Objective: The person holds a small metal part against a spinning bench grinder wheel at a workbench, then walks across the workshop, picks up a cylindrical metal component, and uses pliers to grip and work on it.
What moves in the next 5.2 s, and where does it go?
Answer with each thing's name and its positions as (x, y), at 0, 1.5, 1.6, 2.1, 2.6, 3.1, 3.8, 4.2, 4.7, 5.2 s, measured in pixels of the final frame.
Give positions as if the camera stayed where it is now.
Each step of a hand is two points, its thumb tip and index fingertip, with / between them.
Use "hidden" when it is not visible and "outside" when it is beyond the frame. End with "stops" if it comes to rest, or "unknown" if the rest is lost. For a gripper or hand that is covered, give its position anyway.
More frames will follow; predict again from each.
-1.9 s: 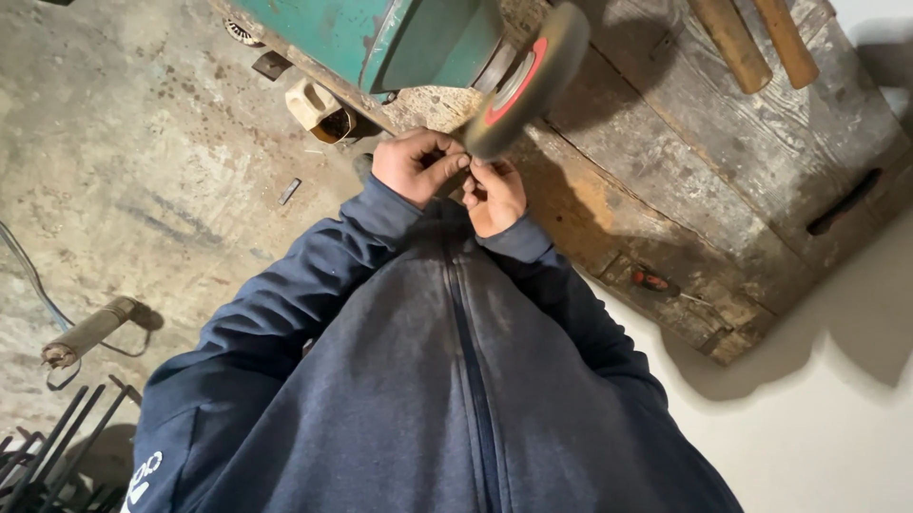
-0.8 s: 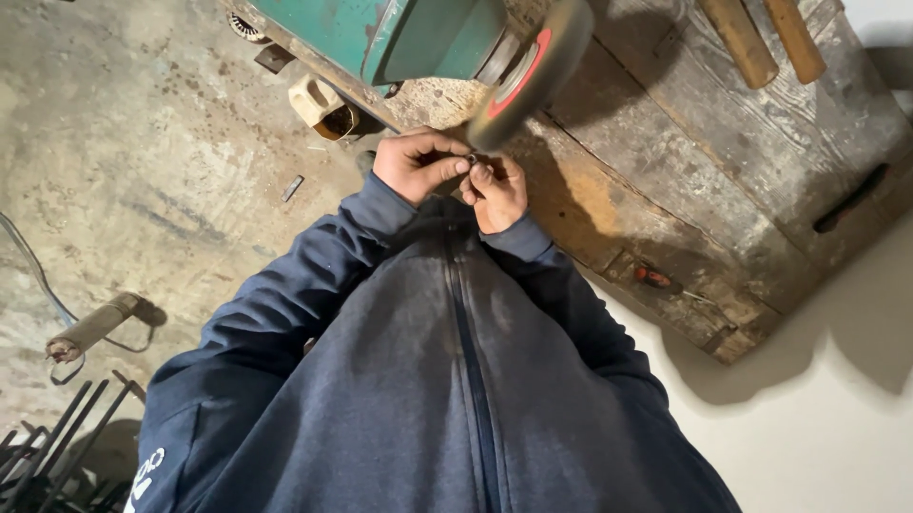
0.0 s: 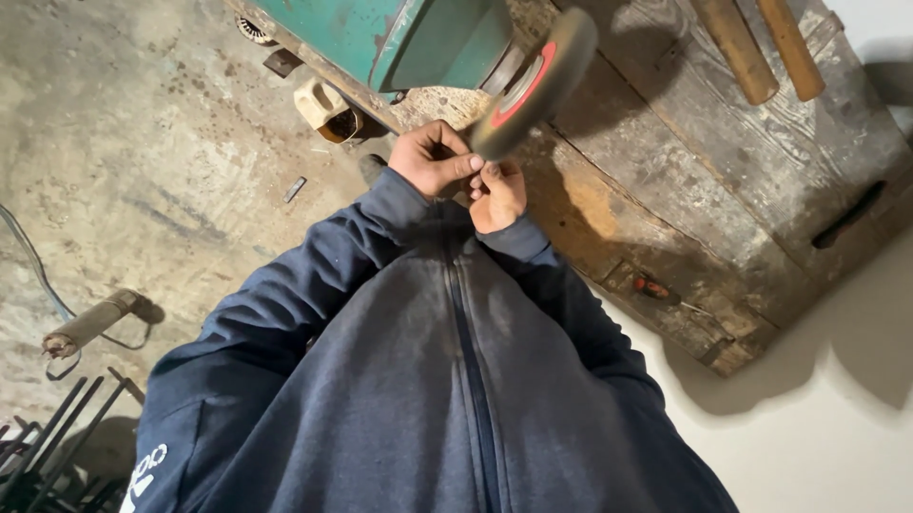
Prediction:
left hand: (475, 158)/(461, 158) (338, 197)/(335, 190) (333, 181)/(325, 171) (350, 190)/(356, 183) (342, 110)/(351, 139) (316, 61)/(263, 39) (426, 162)/(392, 135) (506, 222)/(509, 206) (572, 246)/(572, 244) (490, 272)/(477, 274)
right hand: (489, 162)/(485, 162) (456, 230)/(453, 223) (459, 234)/(456, 228) (473, 246)/(474, 238) (532, 258)/(533, 247) (711, 279)/(714, 275) (664, 140)/(676, 128) (641, 74)/(684, 41) (591, 251)/(592, 240) (548, 260)/(541, 249)

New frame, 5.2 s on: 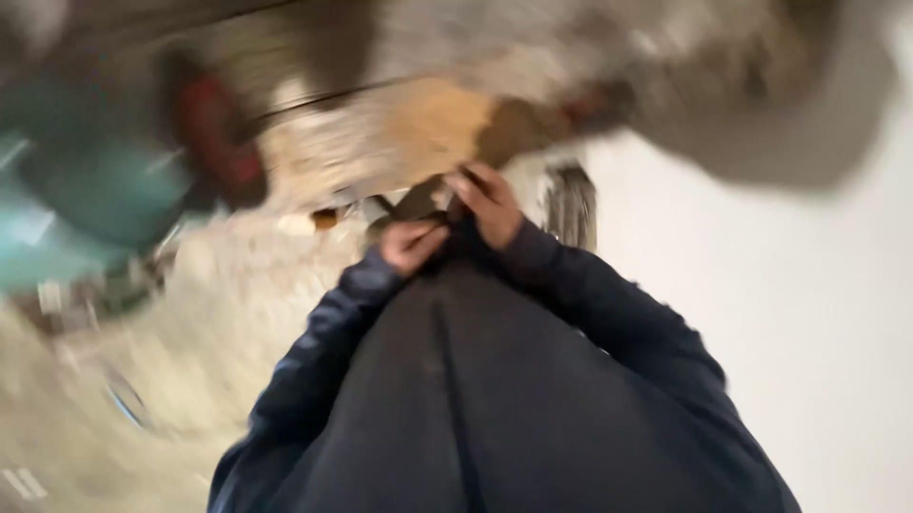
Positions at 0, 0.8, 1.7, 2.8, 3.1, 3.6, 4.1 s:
orange and black screwdriver: (592, 104) (592, 104) (592, 104) (592, 104) (615, 43) outside outside
left hand: (442, 236)/(440, 244) (433, 272)/(429, 267) (396, 282)/(392, 279) (485, 172)/(489, 182) (522, 92)/(512, 101) unknown
right hand: (461, 183)/(451, 178) (543, 353)/(539, 355) (563, 285)/(563, 278) (616, 96)/(601, 8) (638, 27)/(635, 12) outside outside

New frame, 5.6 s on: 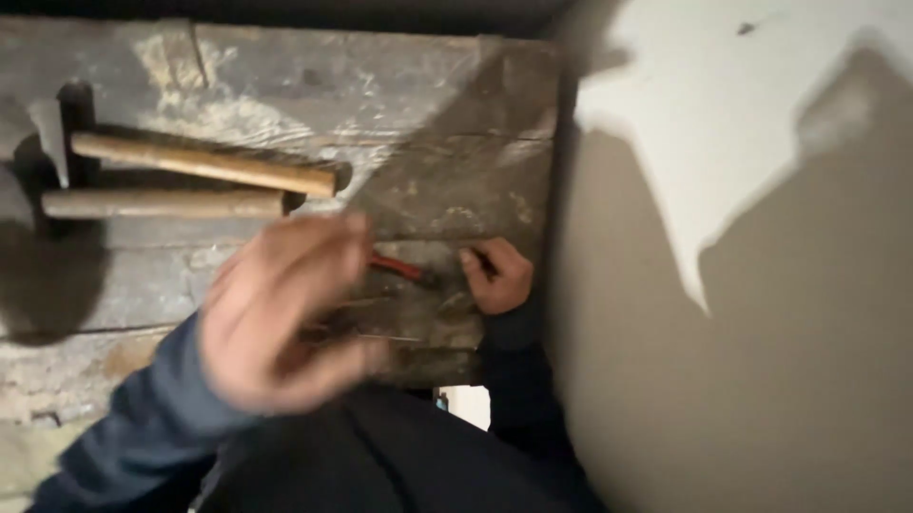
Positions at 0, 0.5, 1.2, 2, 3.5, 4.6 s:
clear safety glasses: hidden hidden (180, 463) outside hidden hidden
left hand: (388, 347)/(356, 247) outside outside outside (190, 409)/(189, 402) outside
right hand: (462, 251)/(469, 247) (473, 240)/(484, 235) (304, 411)/(292, 361) outside (121, 440)/(85, 416) outside

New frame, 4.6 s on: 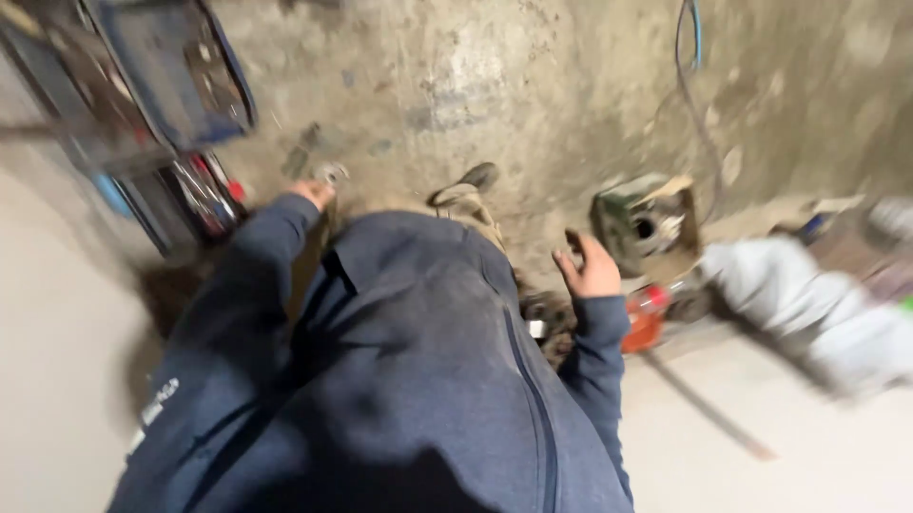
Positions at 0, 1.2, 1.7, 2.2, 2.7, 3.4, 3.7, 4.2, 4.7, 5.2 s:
cylindrical steel pump motor with cable: hidden hidden outside outside outside outside outside (329, 156) (226, 441) outside
left hand: (337, 187)/(328, 183) (543, 11)/(514, 41) outside outside/(499, 5) outside outside outside (481, 198)/(280, 295) (301, 439)/outside outside
right hand: (556, 252)/(571, 232) outside outside outside outside outside outside (326, 85)/(238, 100) (207, 368)/(126, 452) outside

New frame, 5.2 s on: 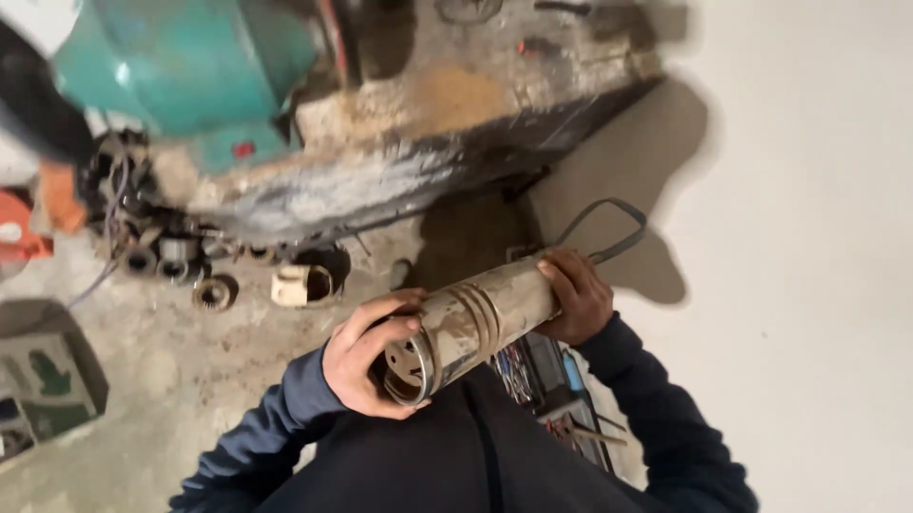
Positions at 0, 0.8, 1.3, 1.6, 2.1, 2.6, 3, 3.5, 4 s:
cylindrical steel pump motor with cable: (478, 322) (521, 85) (514, 75) (509, 76) (516, 70) (518, 81) (484, 150) hidden hidden
left hand: (427, 395)/(415, 321) (520, 130)/(483, 93) (545, 114)/(504, 94) (537, 111)/(493, 93) (552, 125)/(503, 102) (538, 120)/(498, 79) (434, 200)/(437, 206) (411, 265)/(409, 256) (479, 320)/(481, 312)
right hand: (523, 310)/(545, 260) (579, 27)/outside (551, 7)/outside (543, 5)/outside outside unknown

